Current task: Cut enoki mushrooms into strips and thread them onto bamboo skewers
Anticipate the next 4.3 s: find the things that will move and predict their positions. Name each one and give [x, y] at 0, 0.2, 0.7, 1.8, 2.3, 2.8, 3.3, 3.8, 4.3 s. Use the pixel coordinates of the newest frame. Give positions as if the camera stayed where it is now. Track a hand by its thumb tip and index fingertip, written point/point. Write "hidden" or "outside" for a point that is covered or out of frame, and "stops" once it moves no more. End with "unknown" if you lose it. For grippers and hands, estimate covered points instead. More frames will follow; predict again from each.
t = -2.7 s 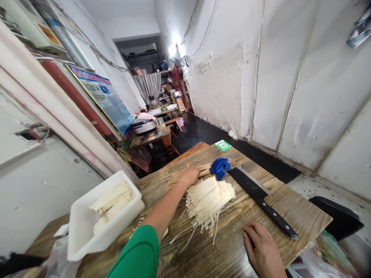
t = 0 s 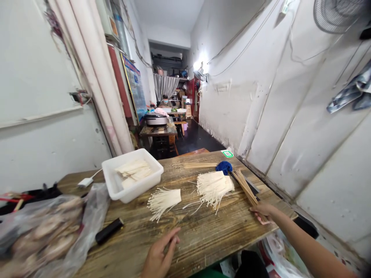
left hand: [176, 240]/[181, 230] [175, 243]/[180, 233] [184, 242]/[189, 232] [215, 210]/[210, 186] [224, 195]/[217, 170] [219, 194]/[220, 172] [212, 193]/[222, 176] [203, 199]/[218, 184] [168, 241]/[171, 221]
right hand: [248, 207]/[250, 213] [247, 206]/[250, 211] [249, 206]/[253, 208] [256, 206]/[257, 210] [234, 194]/[234, 193] [228, 188]/[230, 186] [229, 188]/[230, 185] [242, 201]/[241, 201] [252, 203]/[256, 203]

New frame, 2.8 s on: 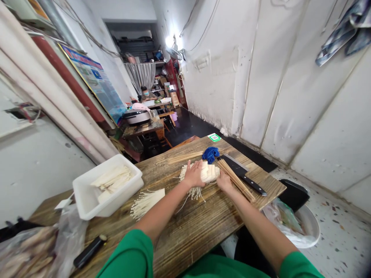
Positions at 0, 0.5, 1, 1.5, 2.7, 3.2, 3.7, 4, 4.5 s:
stack of enoki mushroom slices: [203, 175] [201, 176] [199, 183] [195, 184] stops
enoki mushroom slice: hidden hidden hidden hidden [186, 179] [193, 173] [173, 169] [155, 190] [155, 217]
single bamboo skewer: hidden hidden hidden hidden [222, 180] [188, 165] [153, 149] [133, 152] hidden
left hand: [204, 185]/[203, 161] [196, 186]/[205, 165] [186, 195]/[200, 175] [143, 252]/[140, 234] [172, 210]/[176, 197] [190, 187]/[193, 180] [164, 162]/[168, 160] [148, 175]/[158, 171] [154, 200]/[161, 193]
right hand: [214, 175]/[216, 172] [214, 176]/[215, 173] [225, 188]/[226, 188] [239, 185]/[244, 185] [228, 195]/[226, 193] [202, 178]/[198, 177] [174, 156]/[176, 159] [151, 169]/[162, 172] [171, 191]/[167, 190]

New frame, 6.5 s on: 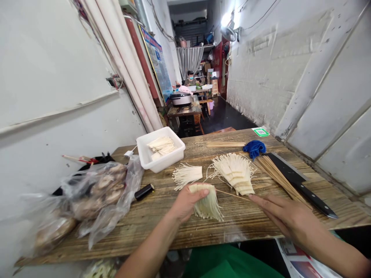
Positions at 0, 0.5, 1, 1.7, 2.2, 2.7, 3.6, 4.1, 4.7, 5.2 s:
enoki mushroom slice: [206, 201] [210, 204] [210, 203] [214, 205] [216, 207] [218, 207] [222, 211] [225, 212] [230, 214] [232, 205]
single bamboo skewer: [233, 195] [233, 196] [234, 198] [237, 198] [236, 199] [235, 199] [241, 202] [243, 203] [244, 201] [251, 198]
left hand: [210, 191]/[212, 188] [215, 193]/[218, 193] [217, 196]/[220, 194] [222, 198]/[223, 195] [223, 199]/[225, 195] [224, 199]/[226, 196] [231, 205]/[236, 202] [233, 207]/[238, 201] [239, 205]/[243, 198] [226, 197]/[232, 192]
right hand: [266, 210]/[248, 197] [265, 206]/[244, 197] [263, 206]/[244, 198] [265, 208]/[245, 198] [262, 208]/[243, 199] [257, 207]/[239, 199] [263, 210]/[243, 201] [264, 212]/[246, 201] [263, 208]/[243, 196] [269, 206]/[251, 199]

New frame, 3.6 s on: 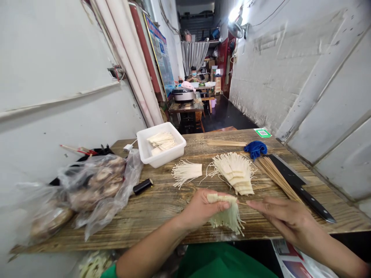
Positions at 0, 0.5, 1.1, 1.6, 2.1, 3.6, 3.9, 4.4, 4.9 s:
enoki mushroom slice: [225, 212] [227, 213] [233, 214] [236, 205] [238, 211] [237, 217] [236, 218] [237, 210] [236, 216]
single bamboo skewer: [242, 202] [245, 204] [247, 202] [253, 200] [256, 204] [257, 207] [256, 208] [252, 205] [244, 207]
left hand: [233, 205]/[238, 202] [235, 208]/[239, 201] [242, 206]/[245, 199] [228, 197]/[234, 192] [232, 203]/[237, 199] [232, 205]/[239, 212] [235, 206]/[239, 215] [241, 213]/[240, 192] [236, 215]/[243, 209]
right hand: [265, 212]/[245, 202] [266, 214]/[248, 201] [265, 210]/[247, 197] [272, 209]/[254, 200] [278, 214]/[255, 204] [277, 218]/[254, 205] [273, 217]/[254, 208] [257, 209]/[251, 210] [252, 214]/[244, 214]

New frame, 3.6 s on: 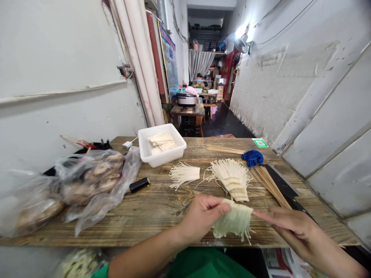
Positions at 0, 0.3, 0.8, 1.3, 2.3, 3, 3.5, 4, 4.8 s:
enoki mushroom slice: [234, 219] [234, 220] [235, 212] [233, 219] [229, 204] [231, 206] [225, 213] [207, 181] [161, 118]
single bamboo skewer: [253, 212] [252, 212] [249, 209] [241, 211] [237, 196] [240, 199] [237, 203] [223, 180] hidden
left hand: [231, 207]/[236, 215] [233, 208]/[236, 217] [238, 215]/[238, 196] [233, 217]/[240, 213] [232, 197]/[230, 198] [229, 198]/[229, 194] [223, 206]/[224, 200] [163, 197]/[165, 184] unknown
right hand: [271, 223]/[250, 209] [267, 221]/[250, 212] [253, 213]/[247, 214] [249, 218]/[240, 218] [241, 200]/[232, 200] [244, 202]/[236, 202] [240, 209]/[233, 207] [224, 182]/[221, 182] [162, 122]/[164, 123]

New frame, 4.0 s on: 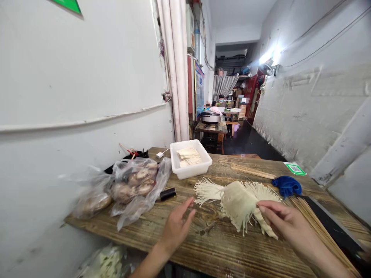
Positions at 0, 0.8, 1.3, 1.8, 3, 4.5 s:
enoki mushroom slice: [239, 203] [192, 136] [186, 152] [180, 152] [200, 156] [200, 156]
right hand: [258, 207]/[253, 207] [192, 139]/[193, 140] [177, 153]/[180, 152] [180, 150]/[183, 149] [331, 244]/[337, 250] [269, 198]/[266, 198]

